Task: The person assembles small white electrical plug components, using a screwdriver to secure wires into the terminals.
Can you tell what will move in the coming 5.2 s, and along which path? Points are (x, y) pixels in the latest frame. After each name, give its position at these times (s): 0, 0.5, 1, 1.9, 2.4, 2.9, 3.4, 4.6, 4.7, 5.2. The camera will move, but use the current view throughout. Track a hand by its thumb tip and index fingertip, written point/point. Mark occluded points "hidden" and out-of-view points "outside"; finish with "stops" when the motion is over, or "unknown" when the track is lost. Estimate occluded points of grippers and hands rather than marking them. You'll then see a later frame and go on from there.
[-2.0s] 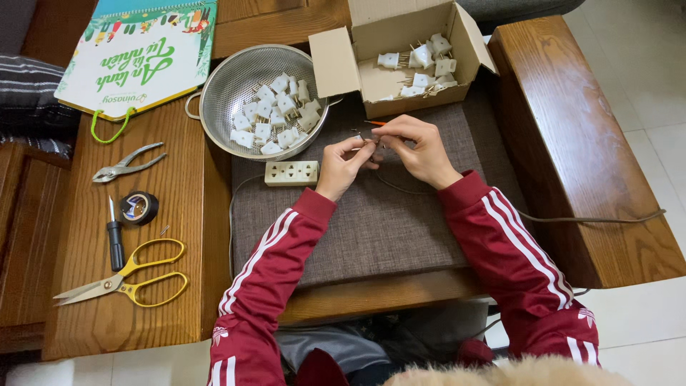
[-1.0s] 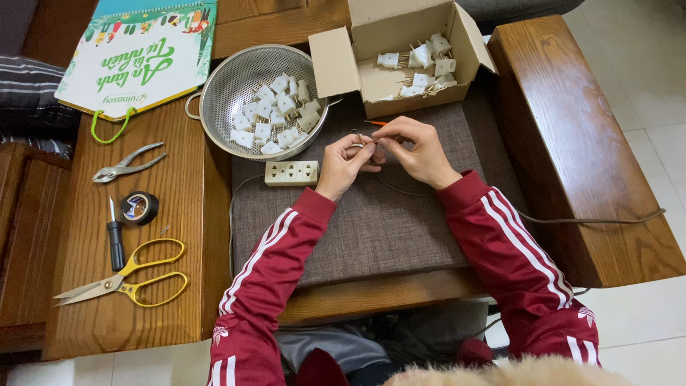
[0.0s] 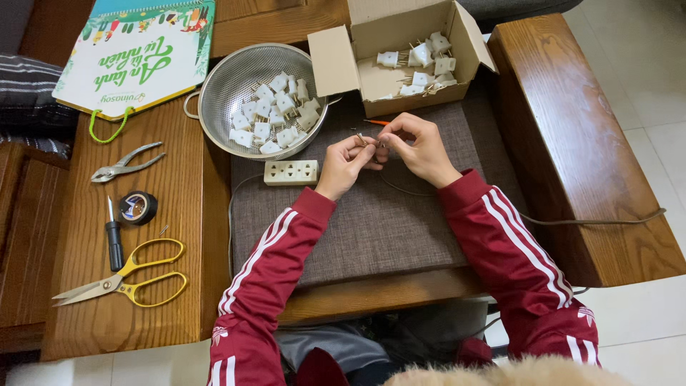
right hand: (382, 133)/(382, 135) (381, 132)/(376, 133) (381, 135)/(378, 141) (391, 137)/(389, 132) (389, 155)/(389, 147) (391, 151)/(392, 146) (391, 152)/(391, 148) (372, 139)/(372, 136) stops

